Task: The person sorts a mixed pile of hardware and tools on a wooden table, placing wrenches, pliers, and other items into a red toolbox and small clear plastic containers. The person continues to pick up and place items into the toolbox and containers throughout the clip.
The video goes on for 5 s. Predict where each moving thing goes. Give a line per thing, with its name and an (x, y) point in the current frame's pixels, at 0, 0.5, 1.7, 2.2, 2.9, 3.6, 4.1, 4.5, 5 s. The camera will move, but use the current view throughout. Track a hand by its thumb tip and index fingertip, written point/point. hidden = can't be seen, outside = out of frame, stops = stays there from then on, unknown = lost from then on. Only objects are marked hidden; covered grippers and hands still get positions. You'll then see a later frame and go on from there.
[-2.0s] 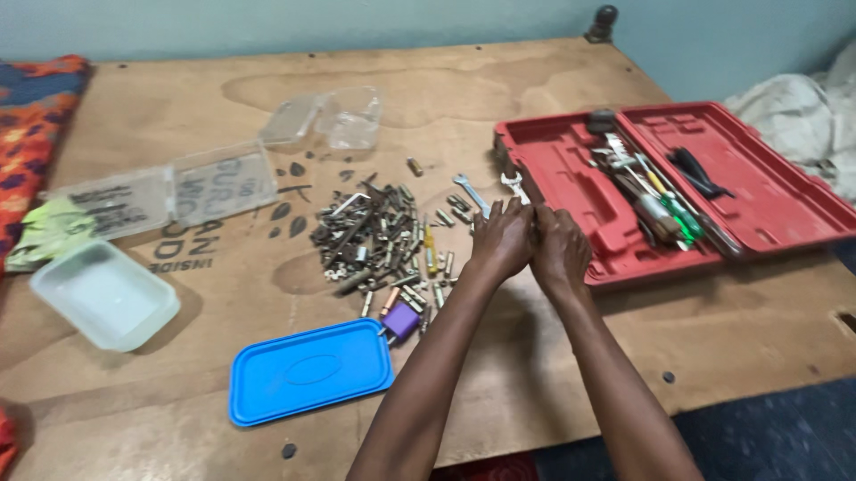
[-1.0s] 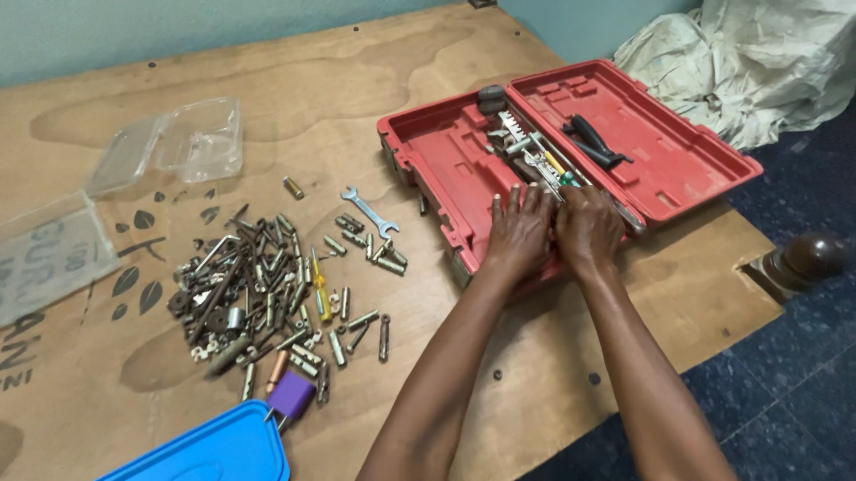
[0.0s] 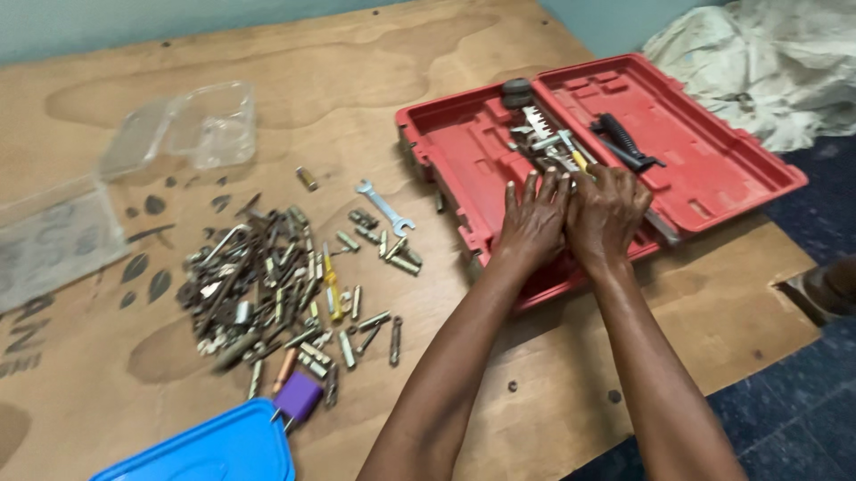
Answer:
small yellow screwdriver: (330, 286) (330, 286) (322, 267) (328, 262) (422, 234) (580, 169) (568, 163) stops
left hand: (557, 226)/(562, 175) (454, 257)/(454, 202) (325, 302)/(315, 266) (323, 276)/(313, 247) (421, 241)/(408, 207) (570, 222)/(578, 173) (573, 208)/(573, 173) (571, 204)/(566, 173) (559, 216)/(558, 175)
right hand: (577, 188)/(576, 175) (461, 219)/(459, 208) (327, 297)/(323, 273) (332, 279)/(328, 256) (431, 248)/(413, 227) (598, 191)/(588, 172) (590, 184)/(583, 171) (585, 185)/(584, 176) (579, 192)/(578, 173)

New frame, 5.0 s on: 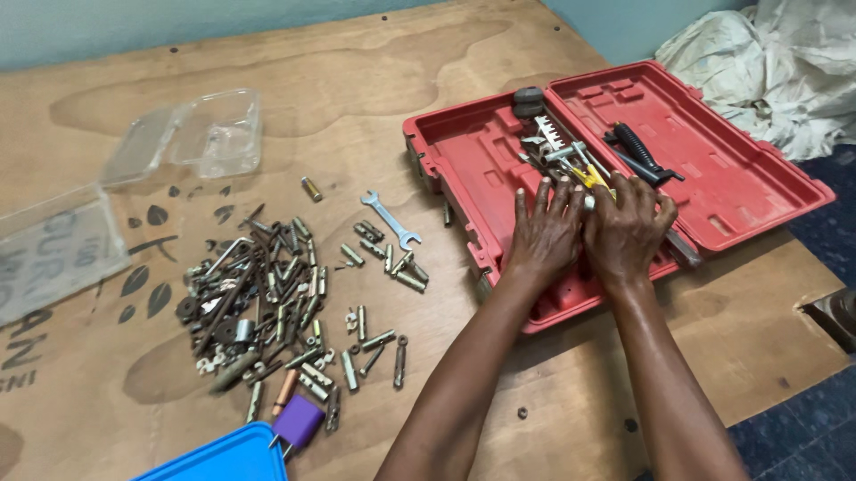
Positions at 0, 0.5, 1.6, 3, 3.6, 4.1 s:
bluish double-ended wrench: (391, 220) (391, 220) (391, 220) (378, 209) (385, 193) (530, 174)
left hand: (577, 231)/(577, 187) (504, 254)/(496, 208) (288, 325)/(281, 287) (386, 243)/(386, 213) (401, 235)/(400, 194) (530, 232)/(539, 177)
right hand: (600, 206)/(600, 186) (512, 244)/(511, 222) (291, 329)/(280, 308) (405, 232)/(405, 225) (415, 225)/(410, 199) (548, 215)/(549, 187)

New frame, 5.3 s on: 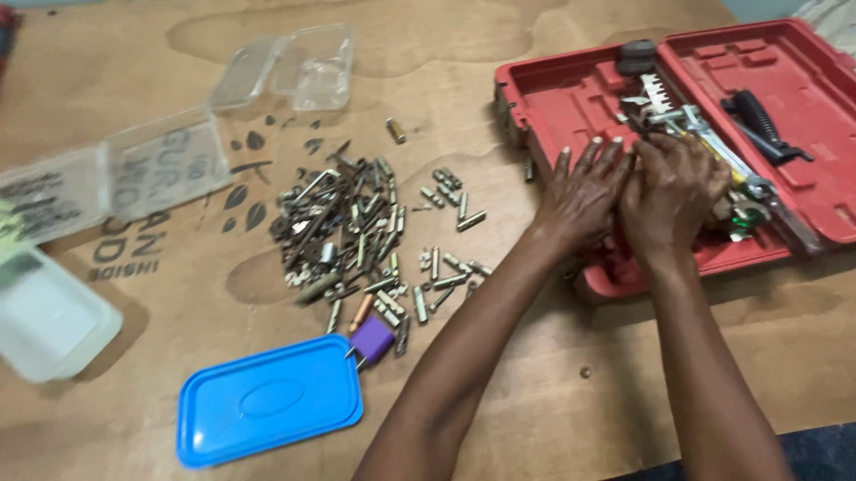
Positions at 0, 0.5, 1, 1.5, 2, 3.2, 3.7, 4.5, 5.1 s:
purple padlock: (372, 341) (371, 339) (369, 336) (369, 284) (460, 204) (755, 99) (768, 102) hidden hidden
left hand: (609, 203)/(626, 148) (431, 246)/(436, 213) (377, 267)/(376, 232) (373, 234)/(368, 207) (462, 199)/(464, 180) (730, 126)/(740, 110) (621, 142)/(631, 106) (344, 233)/(341, 200) (327, 167)/(330, 133)
right hand: (640, 172)/(636, 153) (451, 257)/(440, 233) (372, 359)/(377, 289) (373, 305)/(378, 249) (457, 234)/(474, 180) (743, 114)/(759, 98) (636, 133)/(643, 98) (363, 236)/(351, 204) (341, 152)/(337, 129)

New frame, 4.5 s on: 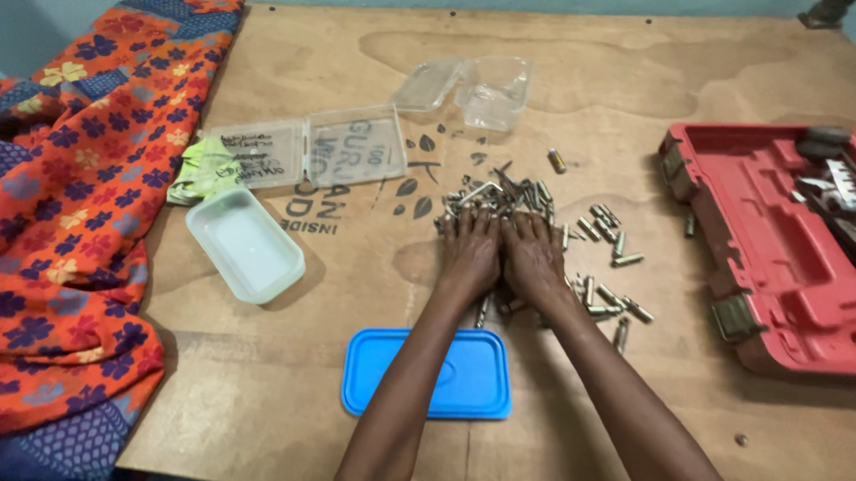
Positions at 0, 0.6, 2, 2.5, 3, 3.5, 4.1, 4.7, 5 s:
long rusty metal rod: (477, 224) (477, 224) (477, 224) (502, 201) (515, 180) (495, 115) (481, 132) (475, 140) (475, 140)
left hand: (493, 244)/(495, 213) (479, 182)/(487, 152) (475, 181)/(475, 166) (500, 214)/(499, 196) (495, 190)/(494, 184) (468, 127)/(472, 118) (453, 145)/(458, 149) (465, 189)/(465, 179) (444, 264)/(443, 232)
right hand: (510, 250)/(505, 219) (498, 171)/(497, 150) (515, 178)/(507, 172) (518, 200)/(505, 190) (541, 185)/(539, 165) (527, 107)/(530, 102) (494, 123)/(500, 117) (478, 190)/(475, 167) (453, 254)/(447, 227)

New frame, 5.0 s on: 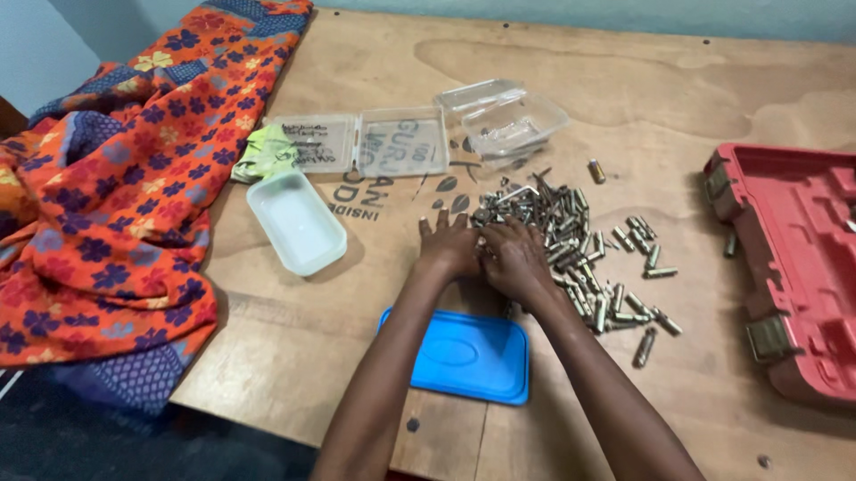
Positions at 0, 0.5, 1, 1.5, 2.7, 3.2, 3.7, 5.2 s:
blue plastic lid: (456, 354) (442, 328) (387, 297) (347, 335) (294, 324) stops
rusty bolt: hidden hidden hidden hidden hidden (549, 210) (556, 184) (503, 129)
left hand: (475, 265)/(477, 235) (450, 300)/(454, 247) (403, 265)/(408, 242) (370, 217)/(336, 190) (528, 211)/(531, 193) (528, 216)/(535, 199) (538, 193)/(540, 177) (520, 145)/(521, 137)
right hand: (485, 256)/(482, 230) (472, 298)/(472, 266) (425, 272)/(422, 269) (373, 325)/(381, 316) (549, 236)/(549, 225) (573, 222)/(570, 208) (572, 209)/(577, 177) (561, 154)/(562, 149)

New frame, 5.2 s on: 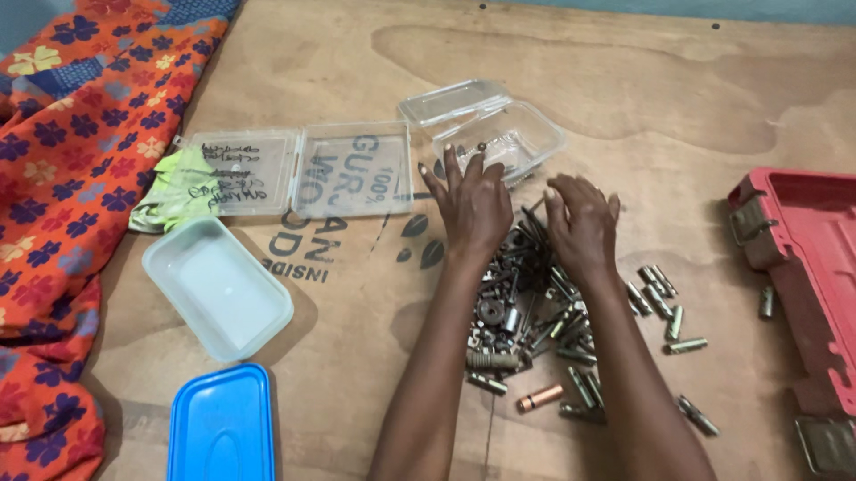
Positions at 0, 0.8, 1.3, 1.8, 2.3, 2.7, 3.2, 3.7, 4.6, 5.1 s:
bent metal nail: hidden hidden (545, 238) (539, 235) (544, 239) (517, 170) (504, 165) hidden hidden hidden
left hand: (496, 186)/(498, 173) (510, 260)/(504, 225) (516, 243)/(526, 229) (510, 243)/(516, 220) (504, 245)/(516, 237) (480, 192)/(487, 182) (471, 181)/(478, 175) (490, 189)/(494, 178) (527, 263)/(532, 240) (522, 265)/(537, 241)
right hand: (551, 196)/(551, 186) (538, 274)/(546, 265) (572, 253)/(568, 232) (576, 256)/(572, 240) (587, 257)/(578, 242) (558, 173)/(550, 172) (536, 158)/(524, 158) (568, 186)/(556, 179) (544, 268)/(551, 250) (555, 260)/(556, 253)

